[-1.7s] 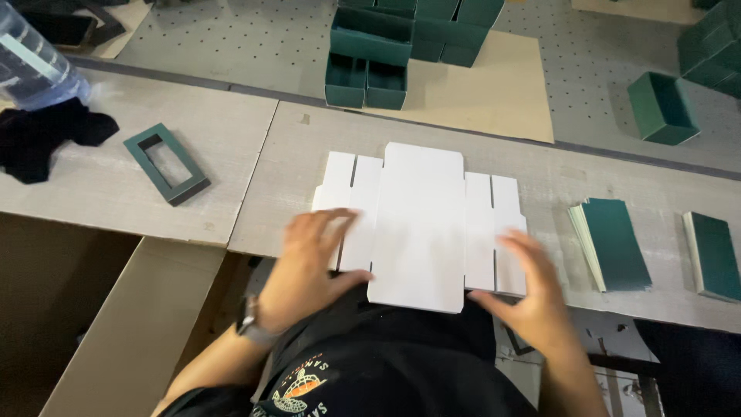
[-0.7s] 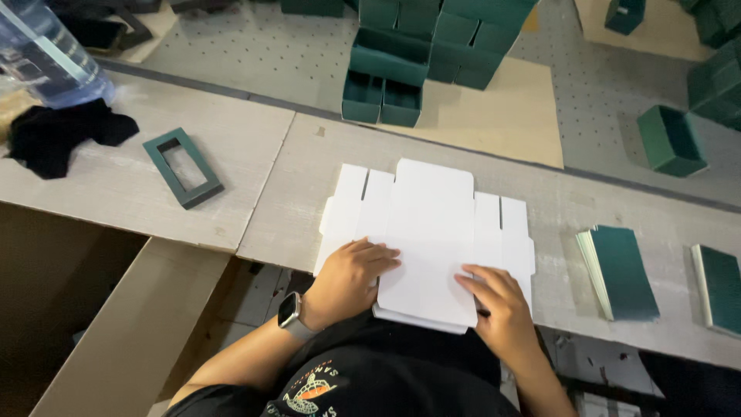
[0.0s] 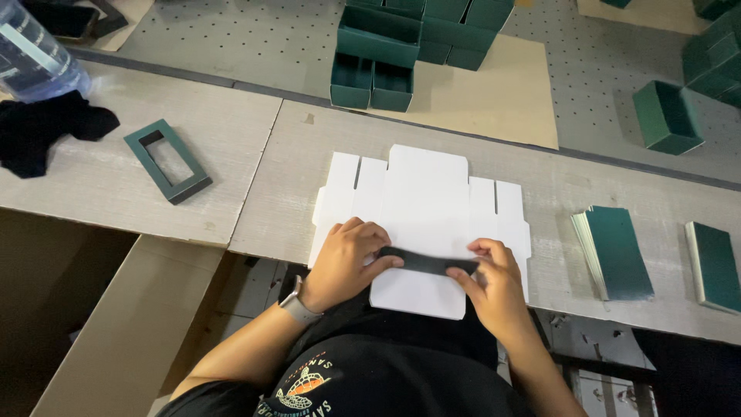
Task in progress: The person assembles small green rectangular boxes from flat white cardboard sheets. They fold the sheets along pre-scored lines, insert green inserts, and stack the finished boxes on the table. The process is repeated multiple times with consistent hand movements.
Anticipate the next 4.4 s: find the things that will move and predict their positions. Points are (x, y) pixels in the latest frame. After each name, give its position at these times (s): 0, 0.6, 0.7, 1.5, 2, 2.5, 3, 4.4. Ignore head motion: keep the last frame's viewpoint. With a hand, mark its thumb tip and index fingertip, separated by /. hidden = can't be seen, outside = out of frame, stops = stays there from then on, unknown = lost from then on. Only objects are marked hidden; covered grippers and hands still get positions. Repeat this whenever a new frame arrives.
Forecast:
white and green cardboard box blank: (426, 229) (425, 228) (424, 227) (423, 224) (429, 221) (487, 245) (439, 218) (432, 219)
left hand: (400, 261)/(380, 260) (404, 270)/(401, 244) (401, 257)/(398, 247) (408, 220)/(419, 193) (439, 253)/(443, 191) (378, 170)/(394, 196) (385, 298)/(400, 205) (419, 267)/(408, 259)
right hand: (449, 269)/(465, 275) (434, 272)/(440, 250) (436, 266)/(441, 248) (432, 225)/(427, 192) (507, 212)/(489, 171) (528, 288)/(552, 254) (478, 275)/(477, 262) (439, 265)/(447, 270)

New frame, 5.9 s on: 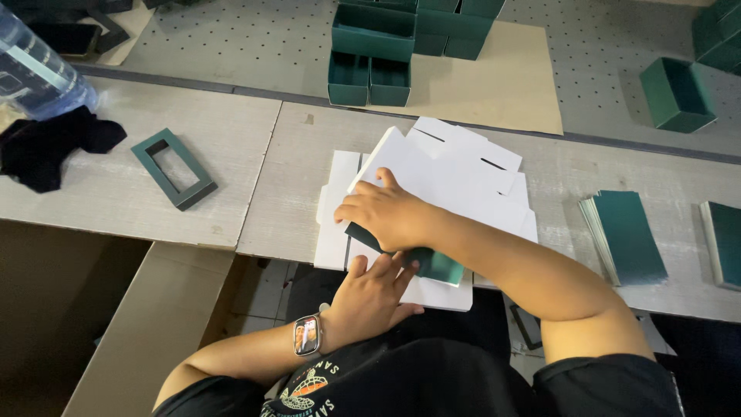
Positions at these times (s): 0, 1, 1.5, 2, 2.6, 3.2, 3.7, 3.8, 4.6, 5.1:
white and green cardboard box blank: (434, 208) (433, 212) (418, 228) (440, 215) (436, 206) (430, 212) (434, 209) (434, 209) (430, 220) (430, 220)
left hand: (422, 308)/(413, 263) (392, 269)/(435, 236) (372, 264)/(405, 259) (342, 263)/(353, 258) (336, 188)/(330, 140) (382, 297)/(386, 240) (409, 233)/(384, 223) (414, 231)/(387, 217) (398, 252)/(388, 229) (412, 264)/(400, 238)
right hand: (380, 222)/(345, 222) (530, 256)/(511, 233) (521, 270)/(502, 234) (514, 254)/(539, 228) (493, 269)/(483, 260) (467, 256)/(466, 248) (462, 218)/(482, 228) (458, 216)/(480, 218) (456, 249)/(468, 222) (447, 262)/(450, 245)

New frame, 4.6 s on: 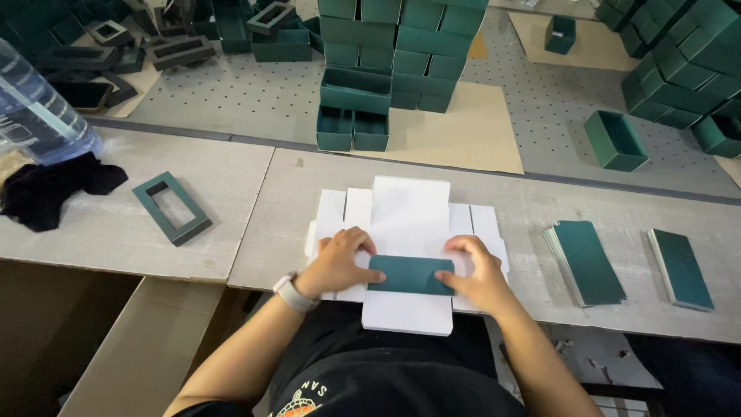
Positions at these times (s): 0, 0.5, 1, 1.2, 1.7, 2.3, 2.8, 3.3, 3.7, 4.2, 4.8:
white and green cardboard box blank: (411, 249) (411, 249) (412, 243) (412, 241) (417, 239) (411, 240) (409, 244) (409, 245) (409, 245) (413, 225) (428, 226)
left hand: (382, 278)/(373, 258) (396, 290)/(384, 266) (400, 268)/(413, 213) (406, 255)/(422, 228) (333, 239)/(371, 222) (376, 252)/(371, 203) (403, 278)/(401, 260) (400, 292)/(389, 286) (401, 260)/(406, 252) (399, 236)/(411, 239) (377, 252)/(382, 239)
right hand: (436, 276)/(446, 251) (428, 287)/(430, 272) (428, 247)/(438, 207) (502, 244)/(490, 220) (491, 292)/(477, 292) (436, 259)/(470, 208) (428, 286)/(435, 264) (424, 292)/(426, 289) (427, 264)/(439, 233) (448, 272)/(440, 256) (415, 290)/(391, 280)

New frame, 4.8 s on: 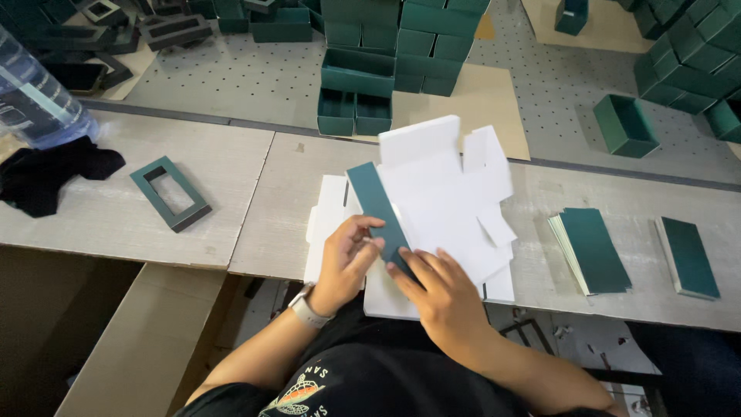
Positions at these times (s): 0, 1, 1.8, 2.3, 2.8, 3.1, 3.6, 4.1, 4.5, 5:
white and green cardboard box blank: (431, 214) (433, 224) (437, 220) (416, 225) (419, 253) (416, 254) (416, 250) stops
left hand: (379, 240)/(384, 227) (375, 249)/(381, 223) (359, 242)/(355, 209) (335, 229)/(327, 186) (352, 254)/(352, 238) (354, 257)/(365, 252) (334, 284)/(360, 263) (390, 262)/(385, 261) (386, 257)/(394, 254) (370, 294)/(390, 262)
right hand: (417, 279)/(392, 269) (377, 302)/(403, 229) (410, 268)/(384, 252) (565, 213)/(561, 190) (523, 249)/(543, 242) (494, 277)/(507, 263) (494, 305)/(469, 279) (450, 276)/(443, 277) (457, 270)/(444, 270) (453, 283)/(444, 272)

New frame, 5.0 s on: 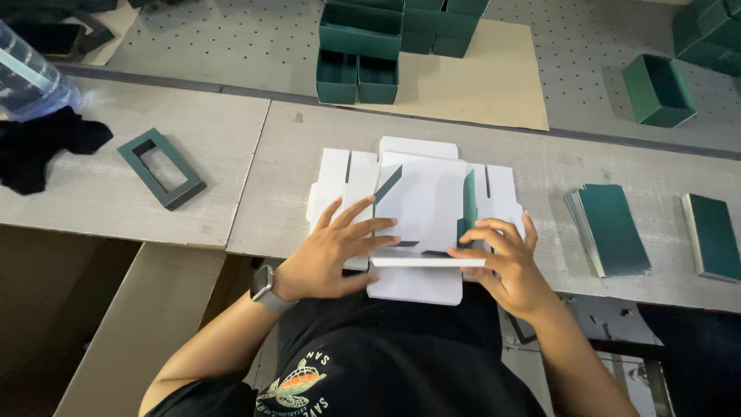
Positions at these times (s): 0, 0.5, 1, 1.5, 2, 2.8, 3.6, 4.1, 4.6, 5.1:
white and green cardboard box blank: (421, 228) (426, 221) (422, 219) (428, 227) (429, 225) (429, 226) (421, 252) (423, 245) (421, 237) (422, 228)
left hand: (373, 278)/(394, 246) (387, 229)/(390, 231) (392, 242)/(390, 240) (418, 265)/(412, 268) (419, 264)/(408, 270) (409, 272)/(398, 254) (395, 268)/(386, 259) (375, 262)/(393, 254) (390, 270)/(378, 264) (387, 244)/(369, 202)
right hand: (461, 267)/(451, 255) (458, 241)/(482, 211) (452, 251)/(455, 253) (424, 283)/(438, 276) (435, 287)/(434, 270) (466, 270)/(466, 271) (471, 270)/(471, 263) (479, 260)/(460, 257) (470, 256)/(463, 258) (467, 245)/(496, 208)

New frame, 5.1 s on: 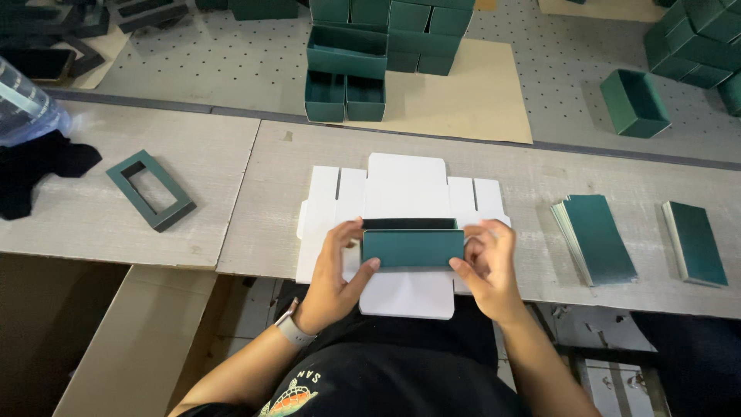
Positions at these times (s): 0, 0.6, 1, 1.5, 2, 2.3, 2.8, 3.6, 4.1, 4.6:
left hand: (377, 262)/(358, 221) (380, 266)/(375, 268) (411, 278)/(402, 281) (409, 280)/(399, 280) (406, 282)/(398, 280) (407, 281)/(398, 282) (407, 282)/(398, 281) (409, 281)/(397, 282) stops
right hand: (456, 260)/(482, 224) (440, 266)/(447, 268) (410, 297)/(425, 289) (418, 298)/(422, 287) (418, 298)/(423, 286) (419, 299)/(423, 287) (418, 298)/(423, 289) (421, 298)/(421, 283) (419, 300)/(429, 288) (423, 296)/(438, 289)

